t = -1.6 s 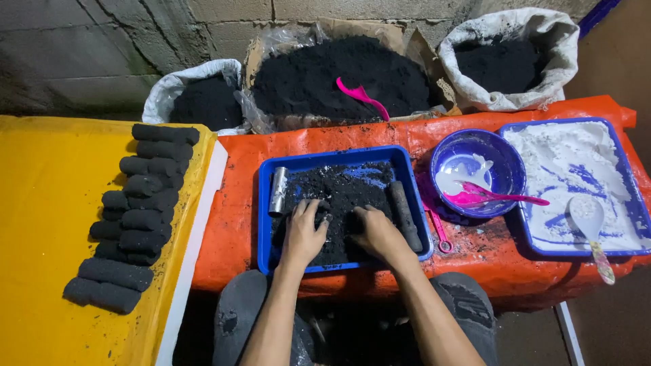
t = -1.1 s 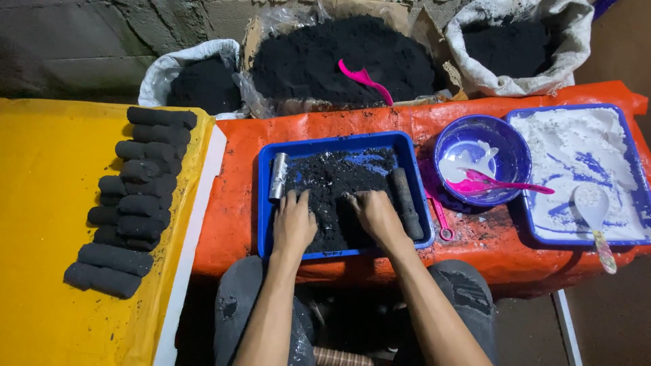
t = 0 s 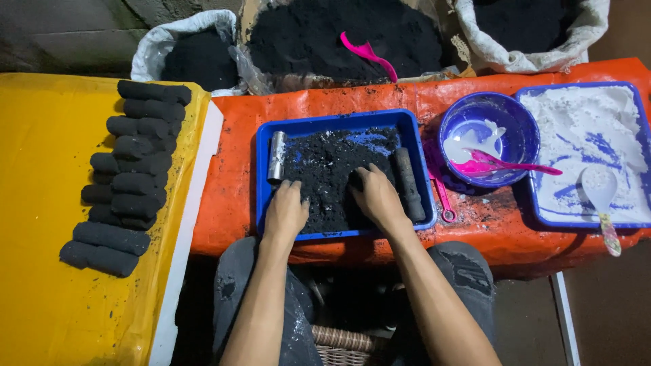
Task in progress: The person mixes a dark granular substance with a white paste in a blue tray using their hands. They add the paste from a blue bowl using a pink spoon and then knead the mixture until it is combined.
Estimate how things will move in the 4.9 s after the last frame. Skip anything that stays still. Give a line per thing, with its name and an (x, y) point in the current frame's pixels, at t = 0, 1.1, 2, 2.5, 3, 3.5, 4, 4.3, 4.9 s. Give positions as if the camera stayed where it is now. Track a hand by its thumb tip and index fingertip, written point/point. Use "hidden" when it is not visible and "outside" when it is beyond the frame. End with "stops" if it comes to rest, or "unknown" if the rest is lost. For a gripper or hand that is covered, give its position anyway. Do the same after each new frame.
left hand: (306, 200)/(298, 182) (322, 182)/(317, 165) (315, 195)/(309, 172) (311, 207)/(304, 178) (310, 195)/(305, 178) (312, 198)/(309, 179) (324, 197)/(319, 174) (322, 191)/(317, 173) (315, 195)/(312, 178)
right hand: (355, 194)/(357, 170) (357, 184)/(360, 160) (353, 190)/(350, 175) (353, 180)/(354, 185) (347, 176)/(333, 163) (345, 187)/(337, 163) (350, 188)/(342, 170) (354, 192)/(346, 172) (361, 189)/(360, 179)

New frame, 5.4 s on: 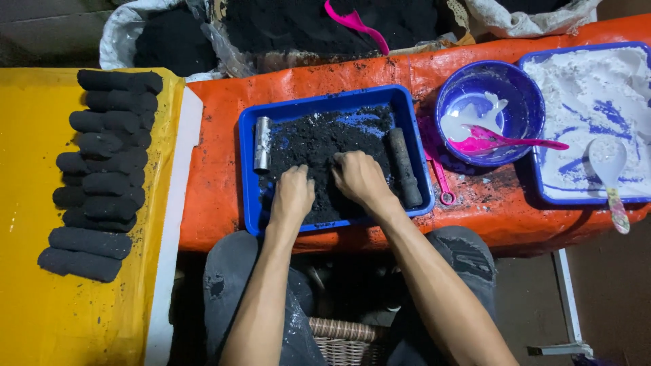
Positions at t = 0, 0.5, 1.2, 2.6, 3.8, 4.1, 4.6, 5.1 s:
left hand: (311, 179)/(306, 167) (308, 167)/(300, 158) (310, 171)/(305, 163) (303, 197)/(298, 174) (305, 211)/(298, 185) (312, 189)/(305, 177) (304, 170)/(299, 160) (308, 178)/(299, 155)
right hand: (335, 167)/(341, 176) (347, 164)/(350, 144) (351, 154)/(352, 143) (364, 208)/(366, 177) (367, 196)/(365, 185) (353, 180)/(357, 179) (346, 170)/(349, 147) (327, 193)/(324, 158)

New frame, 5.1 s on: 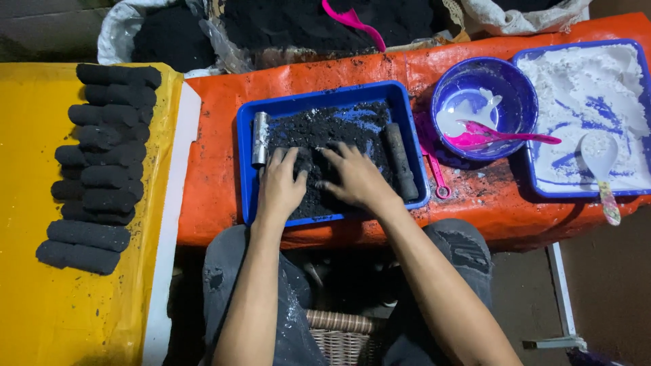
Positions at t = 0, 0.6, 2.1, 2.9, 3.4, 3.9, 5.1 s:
dark granular mixture: (321, 159) (322, 159) (334, 160) (336, 159) (327, 160) stops
left hand: (307, 171)/(298, 149) (305, 174)/(299, 161) (314, 122)/(316, 120) (322, 133)/(317, 131) (309, 169)/(301, 156) (308, 158)/(309, 170) (301, 172)/(299, 149)
right hand: (325, 186)/(322, 152) (338, 154)/(338, 139) (358, 149)/(357, 152) (349, 150)/(353, 132) (345, 151)/(344, 133) (348, 151)/(349, 140) (344, 163)/(338, 153)

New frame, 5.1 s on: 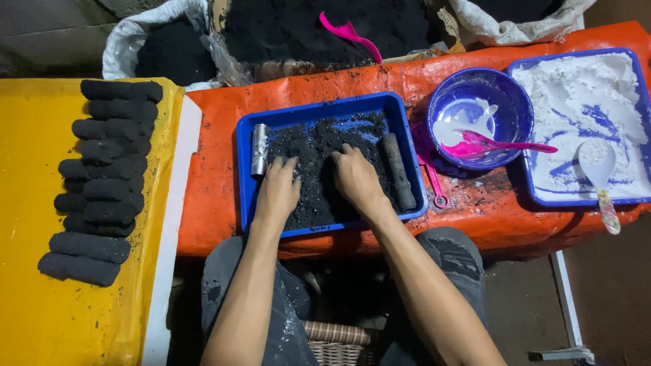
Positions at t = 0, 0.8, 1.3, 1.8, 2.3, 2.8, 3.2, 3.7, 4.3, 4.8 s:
left hand: (298, 182)/(296, 159) (292, 181)/(291, 167) (295, 176)/(293, 167) (303, 172)/(298, 161) (329, 178)/(333, 159) (326, 172)/(331, 163) (326, 169)/(326, 163) (320, 180)/(312, 146) (312, 187)/(302, 155) (307, 189)/(303, 184)
right hand: (340, 173)/(334, 162) (337, 170)/(332, 161) (331, 176)/(328, 157) (327, 174)/(322, 170) (348, 148)/(356, 129) (344, 154)/(352, 133) (337, 155)/(345, 136) (347, 168)/(350, 144) (350, 181)/(353, 162) (334, 166)/(340, 172)

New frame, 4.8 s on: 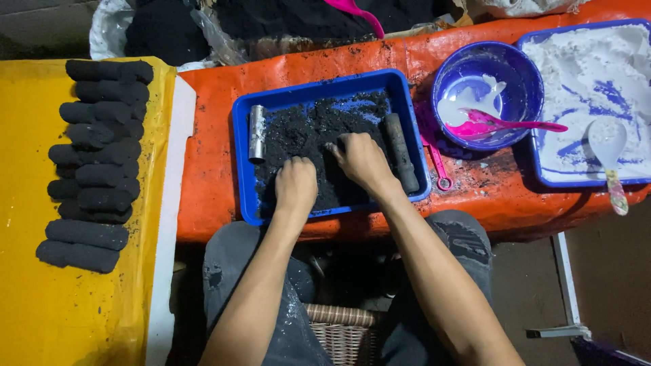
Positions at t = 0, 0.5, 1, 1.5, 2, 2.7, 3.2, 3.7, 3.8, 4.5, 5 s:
blue plastic bowl: (487, 96) (487, 96) (487, 96) (487, 96) (487, 96) (487, 96) (484, 96) (483, 66) (440, 74) (306, 127) (302, 120)
pink plastic spoon: (503, 124) (503, 124) (503, 124) (503, 124) (503, 124) (503, 124) (503, 124) (503, 124) (503, 124) (334, 159) (346, 154)
dark granular mixture: (322, 151) (325, 149) (321, 153) (319, 159) (319, 200) stops
left hand: (308, 173)/(303, 168) (317, 160)/(314, 150) (303, 158)/(293, 131) (313, 176)/(300, 146) (310, 168)/(305, 155) (310, 164)/(303, 158) (312, 170)/(306, 149) (328, 165)/(319, 142) (332, 164)/(316, 138) (256, 138)/(249, 116) (263, 148)/(257, 133)
right hand: (336, 149)/(341, 155) (347, 147)/(348, 120) (323, 167)/(315, 145) (326, 166)/(320, 138) (430, 121)/(436, 123) (450, 128)/(460, 125) (492, 144)/(506, 147) (513, 108)/(524, 103) (461, 118)/(471, 100) (334, 159)/(341, 134) (347, 143)/(338, 125)

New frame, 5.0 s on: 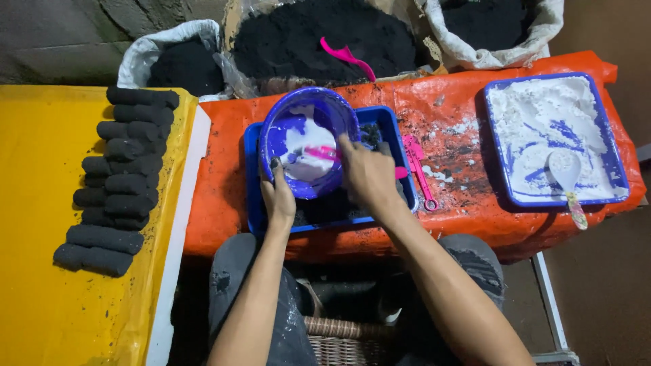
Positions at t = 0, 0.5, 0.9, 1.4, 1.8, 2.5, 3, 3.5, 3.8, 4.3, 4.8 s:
blue plastic bowl: (309, 141) (312, 145) (313, 142) (322, 149) (329, 147) (322, 142) (324, 145) (322, 147) (304, 129) (318, 133) (316, 136)
pink plastic spoon: (351, 162) (354, 131) (353, 132) (351, 149) (358, 154) (353, 136) (358, 148) (356, 157) (345, 140) (331, 132) (323, 151)
left hand: (278, 160)/(271, 149) (281, 170)/(271, 145) (282, 169)/(268, 138) (290, 171)/(278, 139) (294, 170)/(287, 137) (288, 162)/(284, 134) (289, 162)/(286, 136) (289, 162)/(282, 138) (270, 155)/(256, 134) (269, 148)/(275, 135) (271, 150)/(272, 131)
right hand: (349, 160)/(340, 145) (362, 144)/(350, 124) (360, 142)/(346, 121) (351, 152)/(336, 136) (348, 162)/(347, 156) (361, 138)/(350, 136) (356, 146)/(352, 152) (350, 162)/(344, 152) (346, 145)/(338, 131) (336, 132)/(322, 116) (321, 152)/(313, 150)

